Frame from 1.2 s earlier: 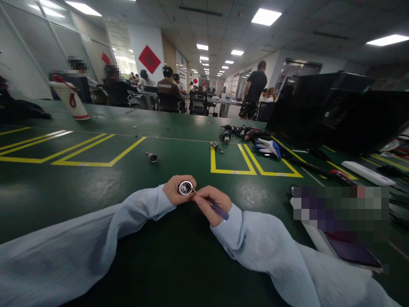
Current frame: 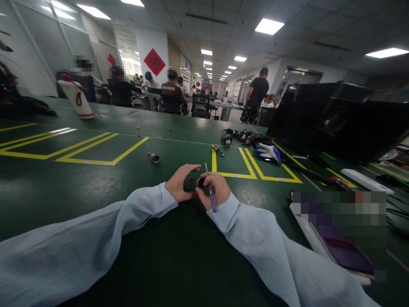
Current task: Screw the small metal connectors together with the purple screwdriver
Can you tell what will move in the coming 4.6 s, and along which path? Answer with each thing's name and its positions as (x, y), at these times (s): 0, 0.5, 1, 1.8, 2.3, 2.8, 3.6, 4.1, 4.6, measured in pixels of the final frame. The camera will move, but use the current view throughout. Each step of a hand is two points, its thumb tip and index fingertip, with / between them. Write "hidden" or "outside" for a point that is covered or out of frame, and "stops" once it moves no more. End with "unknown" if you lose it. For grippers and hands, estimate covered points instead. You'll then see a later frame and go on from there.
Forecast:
purple screwdriver: (212, 192) (238, 165) (228, 176) (212, 217) (213, 205) (213, 205) (213, 204) (214, 206) (214, 208)
small metal connector: (201, 182) (236, 169) stops
small metal connector: (155, 158) (155, 159) (166, 168) (186, 206) stops
left hand: (198, 191)/(199, 169) (163, 162)/(160, 149) (175, 175)/(172, 167) (196, 209)/(191, 209) (196, 206)/(190, 206) (194, 203)/(188, 205) (194, 203)/(188, 206) (194, 204)/(189, 206) (196, 206)/(190, 207)
right hand: (202, 188)/(205, 185) (239, 164)/(236, 164) (220, 170)/(222, 170) (198, 205)/(198, 223) (203, 194)/(201, 211) (203, 194)/(203, 210) (205, 194)/(204, 209) (202, 196)/(203, 213) (200, 196)/(201, 214)

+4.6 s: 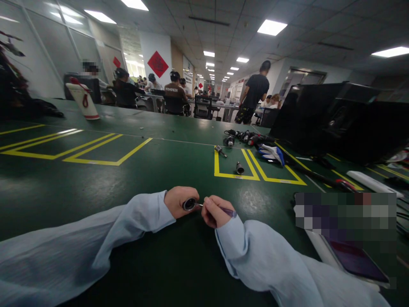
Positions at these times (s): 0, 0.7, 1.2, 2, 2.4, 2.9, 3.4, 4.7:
small metal connector: (189, 204) (190, 205) (189, 200) (189, 201) (190, 206) (188, 199) (187, 197) (184, 191)
left hand: (200, 207)/(194, 207) (199, 210)/(195, 208) (200, 204)/(194, 203) (199, 206)/(194, 204) (199, 212)/(195, 208) (200, 204)/(193, 202) (198, 201)/(192, 202) (198, 196)/(190, 194)
right hand: (205, 197)/(205, 214) (200, 204)/(202, 224) (210, 194)/(209, 209) (207, 197)/(205, 216) (201, 201)/(203, 222) (210, 193)/(209, 207) (207, 195)/(204, 209) (200, 196)/(198, 210)

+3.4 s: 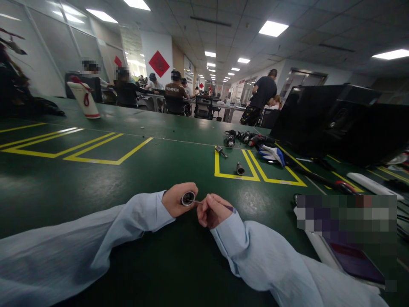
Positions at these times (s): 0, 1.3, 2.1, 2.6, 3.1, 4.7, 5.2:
purple screwdriver: (216, 206) (215, 205) (217, 207) (207, 204) (259, 164) hidden (203, 177)
small metal connector: (188, 198) (184, 192) (184, 192) (194, 197) (254, 164) (248, 169) (248, 169)
small metal connector: (221, 152) (221, 152) (221, 152) (221, 152) (221, 152) (213, 147) (192, 164)
left hand: (199, 202)/(193, 202) (198, 196)/(191, 195) (198, 197)/(191, 194) (200, 203)/(205, 190) (204, 196)/(205, 179) (199, 192)/(202, 182) (196, 173)/(193, 173)
right hand: (208, 196)/(205, 210) (202, 197)/(199, 211) (202, 201)/(201, 211) (197, 205)/(198, 201) (251, 162)/(256, 162) (212, 153)/(214, 150) (201, 179)/(202, 178)

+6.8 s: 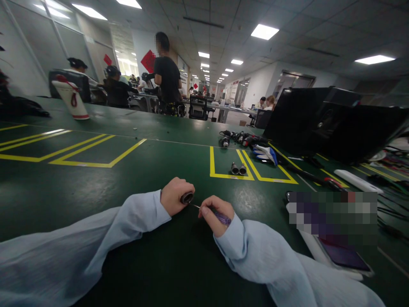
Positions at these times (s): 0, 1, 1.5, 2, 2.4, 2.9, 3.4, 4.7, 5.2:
purple screwdriver: (214, 214) (214, 204) (216, 203) (213, 203) (209, 204) (205, 209) (229, 198) (209, 203) (209, 205)
small metal connector: (187, 198) (184, 189) (186, 191) (189, 186) (189, 187) (188, 190) stops
left hand: (191, 197)/(190, 199) (193, 190)/(189, 183) (192, 198)/(195, 187) (191, 192)/(194, 178) (193, 193)/(195, 181) (193, 191)/(194, 184) stops
right hand: (203, 210)/(201, 215) (203, 192)/(205, 205) (203, 198)/(209, 208) (202, 196)/(203, 205) (197, 200)/(198, 204) (193, 205)/(194, 208) (215, 185)/(218, 204) (200, 200)/(200, 202) (199, 203)/(198, 203)

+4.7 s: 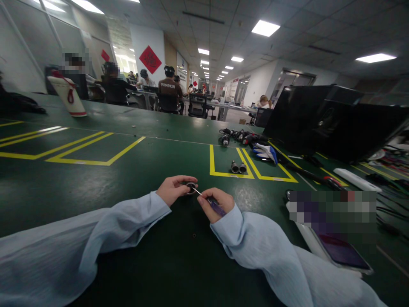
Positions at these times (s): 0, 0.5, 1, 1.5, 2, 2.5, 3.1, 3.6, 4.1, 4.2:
purple screwdriver: (210, 202) (210, 204) (212, 204) (216, 213) (216, 206) (214, 204) (210, 204) (208, 206) stops
right hand: (201, 199)/(200, 201) (199, 202)/(199, 202) (202, 198)/(201, 206) (205, 193)/(211, 215) (200, 196)/(209, 217) (204, 198)/(205, 205) (199, 199)/(200, 202) (197, 201)/(198, 204) stops

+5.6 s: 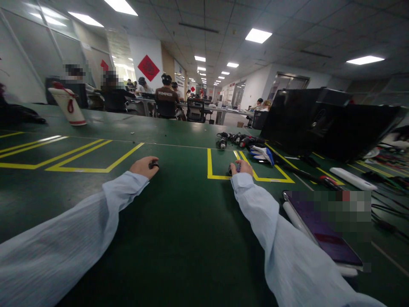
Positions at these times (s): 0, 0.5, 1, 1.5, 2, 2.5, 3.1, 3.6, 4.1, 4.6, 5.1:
purple screwdriver: (238, 169) (235, 169) (217, 179) (208, 200) (206, 197) (218, 192) (217, 202) (209, 217) (215, 204) (206, 214) (208, 216)
small metal connector: (232, 170) (231, 168) (211, 178) (195, 200) (193, 209) (191, 202) (189, 194) (188, 196) stops
small metal connector: hidden hidden hidden (203, 198) (202, 198) (207, 196) (213, 193) stops
left hand: (157, 167)/(158, 160) (161, 166)/(161, 154) (197, 199)/(204, 184) (195, 209)/(199, 197) (190, 214)/(198, 204) (191, 205)/(193, 206) (188, 200)/(192, 188) (191, 205)/(192, 190) (188, 203)/(192, 188) (191, 201)/(191, 190) (191, 200)/(192, 190)
right hand: (232, 164)/(235, 163) (227, 169)/(229, 167) (209, 184)/(212, 177) (194, 209)/(198, 195) (205, 209)/(198, 196) (214, 194)/(209, 184) (214, 188)/(216, 205) (197, 212)/(205, 223) (208, 202)/(206, 212) (196, 215)/(194, 219) (197, 215)/(195, 219)

